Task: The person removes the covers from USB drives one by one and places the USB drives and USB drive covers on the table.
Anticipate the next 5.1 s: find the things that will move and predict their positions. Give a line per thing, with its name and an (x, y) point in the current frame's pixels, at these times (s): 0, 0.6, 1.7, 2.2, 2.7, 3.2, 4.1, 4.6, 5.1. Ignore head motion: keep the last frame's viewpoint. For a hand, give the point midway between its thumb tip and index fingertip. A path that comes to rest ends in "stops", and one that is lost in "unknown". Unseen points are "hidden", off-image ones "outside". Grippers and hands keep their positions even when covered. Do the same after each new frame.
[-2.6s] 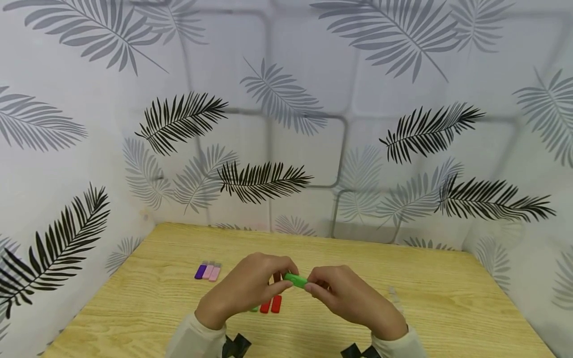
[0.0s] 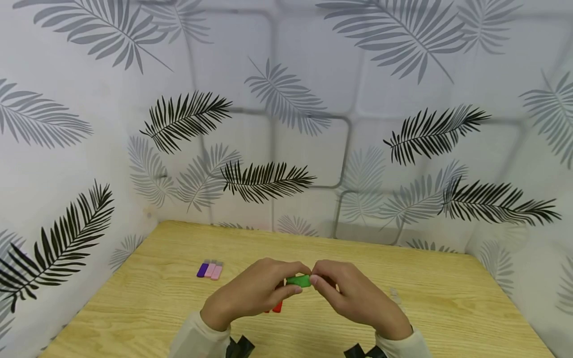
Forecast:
green USB drive: (300, 281) (299, 282) (297, 280) (301, 283) (299, 280) (276, 265) (246, 272) (238, 284) (234, 292)
clear USB cover: hidden hidden (306, 276) (309, 279) (309, 275) (334, 266) (389, 264) (403, 279) (403, 291)
left hand: (308, 277) (305, 278) (300, 279) (302, 281) (298, 279) (278, 265) (254, 263) (245, 274) (241, 278)
right hand: (311, 277) (311, 279) (304, 273) (305, 272) (307, 268) (331, 262) (381, 256) (396, 270) (396, 281)

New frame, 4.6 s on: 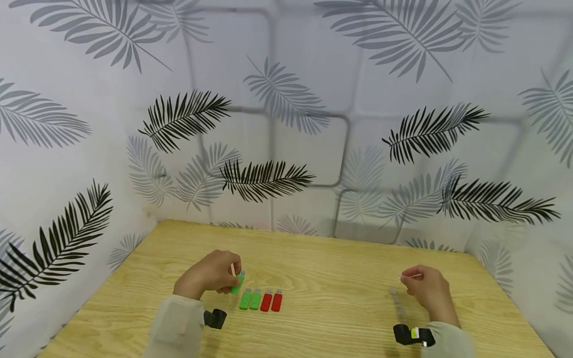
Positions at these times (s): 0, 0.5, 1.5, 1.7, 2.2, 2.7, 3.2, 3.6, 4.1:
green USB drive: (237, 283) (233, 291) (233, 299) stops
clear USB cover: (402, 277) (402, 290) stops
left hand: (244, 273) (240, 277) (240, 285) (239, 285) (240, 284) (239, 284) (235, 260) (230, 272) (223, 273)
right hand: (395, 269) (395, 280) stops

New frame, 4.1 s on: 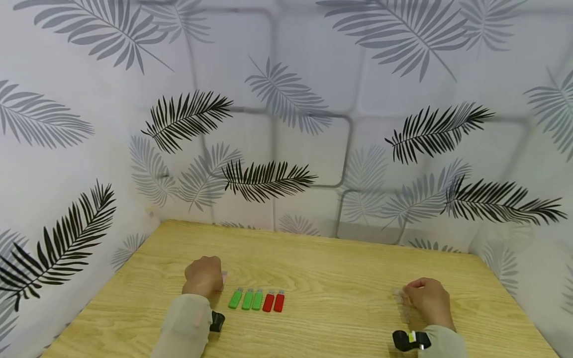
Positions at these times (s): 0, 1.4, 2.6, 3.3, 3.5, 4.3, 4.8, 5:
pink USB drive: (224, 277) (249, 260) (292, 275) (295, 284) stops
clear USB cover: hidden (259, 255) (307, 273) (306, 288) (307, 283) stops
left hand: (225, 273) (249, 258) (288, 273) (296, 275) stops
right hand: (398, 279) (352, 246) (302, 271) (304, 284) (305, 280) stops

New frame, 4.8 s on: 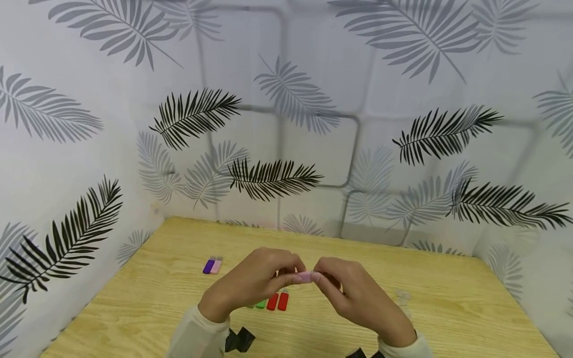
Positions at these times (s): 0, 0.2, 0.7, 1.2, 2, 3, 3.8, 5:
pink USB drive: (304, 277) (304, 281) (301, 280) (302, 280) (289, 267) (239, 266) (234, 279) (229, 292)
clear USB cover: (314, 276) (314, 281) (311, 278) (311, 276) (326, 264) (402, 268) (415, 296) (413, 304)
left hand: (304, 273) (303, 275) (302, 275) (302, 276) (290, 265) (246, 258) (241, 272) (237, 283)
right hand: (313, 275) (313, 277) (311, 276) (310, 273) (325, 258) (392, 260) (411, 288) (409, 297)

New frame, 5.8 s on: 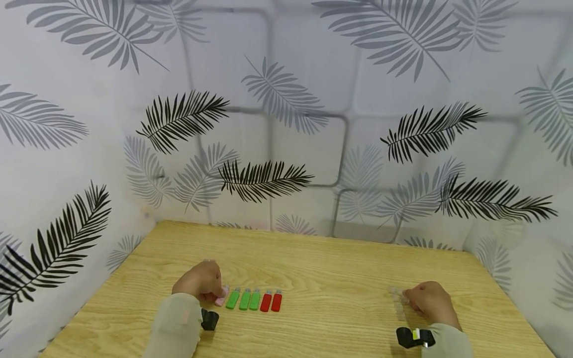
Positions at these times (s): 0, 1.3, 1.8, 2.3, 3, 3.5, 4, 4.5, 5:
pink USB drive: hidden hidden (218, 278) (220, 274) (267, 270) (287, 281) (290, 287) stops
clear USB cover: hidden hidden hidden (223, 268) (276, 264) (297, 276) (300, 285) stops
left hand: (228, 285) (222, 271) (219, 274) (223, 271) (266, 267) (286, 278) (289, 281) (291, 288) (293, 292)
right hand: (399, 288) (395, 277) (392, 276) (377, 266) (331, 261) (301, 277) (298, 280) (300, 287) (300, 285)

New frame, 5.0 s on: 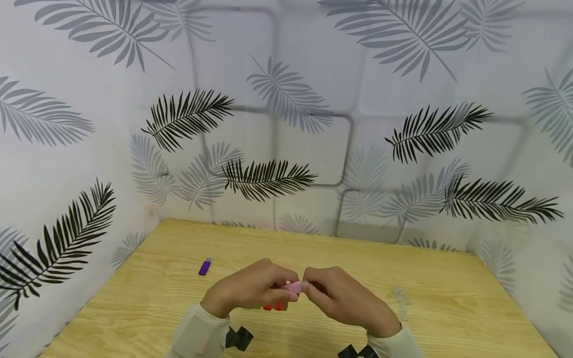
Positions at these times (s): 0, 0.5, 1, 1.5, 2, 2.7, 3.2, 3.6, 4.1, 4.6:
pink USB drive: (295, 287) (295, 288) (294, 288) (294, 292) (297, 289) (291, 292) (292, 286) (289, 280) (288, 279) (262, 268)
clear USB cover: (305, 285) (304, 285) (303, 287) (303, 290) (306, 288) (300, 292) (301, 286) (298, 277) (307, 263) (338, 259)
left hand: (296, 290) (295, 291) (294, 292) (295, 292) (298, 288) (293, 286) (294, 281) (290, 278) (290, 276) (266, 267)
right hand: (304, 284) (306, 282) (305, 283) (307, 284) (308, 283) (303, 286) (302, 281) (297, 269) (306, 257) (334, 254)

